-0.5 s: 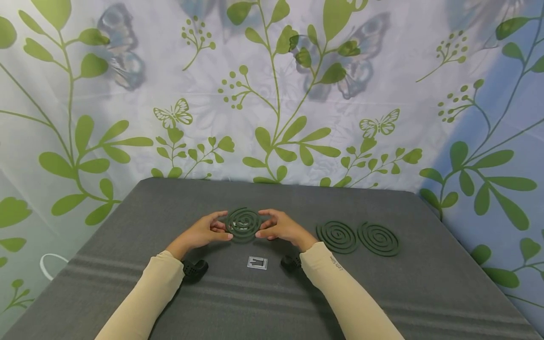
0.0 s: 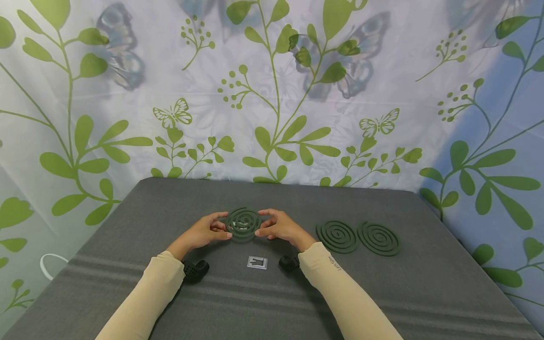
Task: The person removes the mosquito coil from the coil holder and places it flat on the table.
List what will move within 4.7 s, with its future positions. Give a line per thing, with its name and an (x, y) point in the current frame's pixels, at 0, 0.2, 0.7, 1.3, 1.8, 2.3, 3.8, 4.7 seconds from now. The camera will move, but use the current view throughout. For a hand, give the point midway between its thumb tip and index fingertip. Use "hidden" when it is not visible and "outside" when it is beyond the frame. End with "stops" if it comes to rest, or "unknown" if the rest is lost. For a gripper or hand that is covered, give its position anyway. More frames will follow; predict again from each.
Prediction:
green spiral mosquito coil: (243, 224) (243, 224) (243, 222) (243, 218) (246, 214) (250, 214) (273, 227) (291, 240)
left hand: (232, 226) (232, 226) (232, 223) (233, 219) (237, 216) (241, 215) (262, 227) (280, 240)
right hand: (261, 223) (261, 223) (260, 222) (261, 219) (264, 216) (269, 216) (294, 228) (310, 240)

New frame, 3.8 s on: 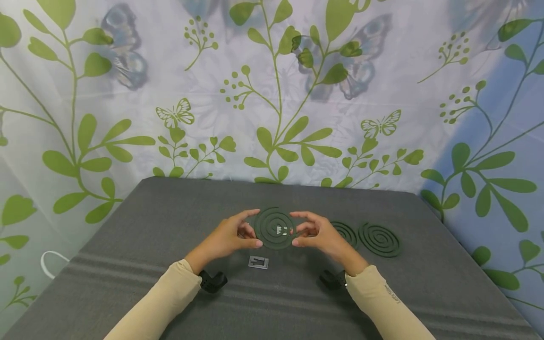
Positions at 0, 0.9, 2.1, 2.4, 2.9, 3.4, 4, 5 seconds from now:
green spiral mosquito coil: (275, 228) (292, 240) (321, 255) (328, 258) (338, 262) (347, 267) (351, 276) (351, 280)
left hand: (263, 227) (281, 240) (310, 254) (317, 256) (326, 259) (335, 263) (339, 272) (338, 276)
right hand: (295, 229) (311, 241) (338, 254) (344, 257) (356, 260) (365, 263) (367, 270) (369, 274)

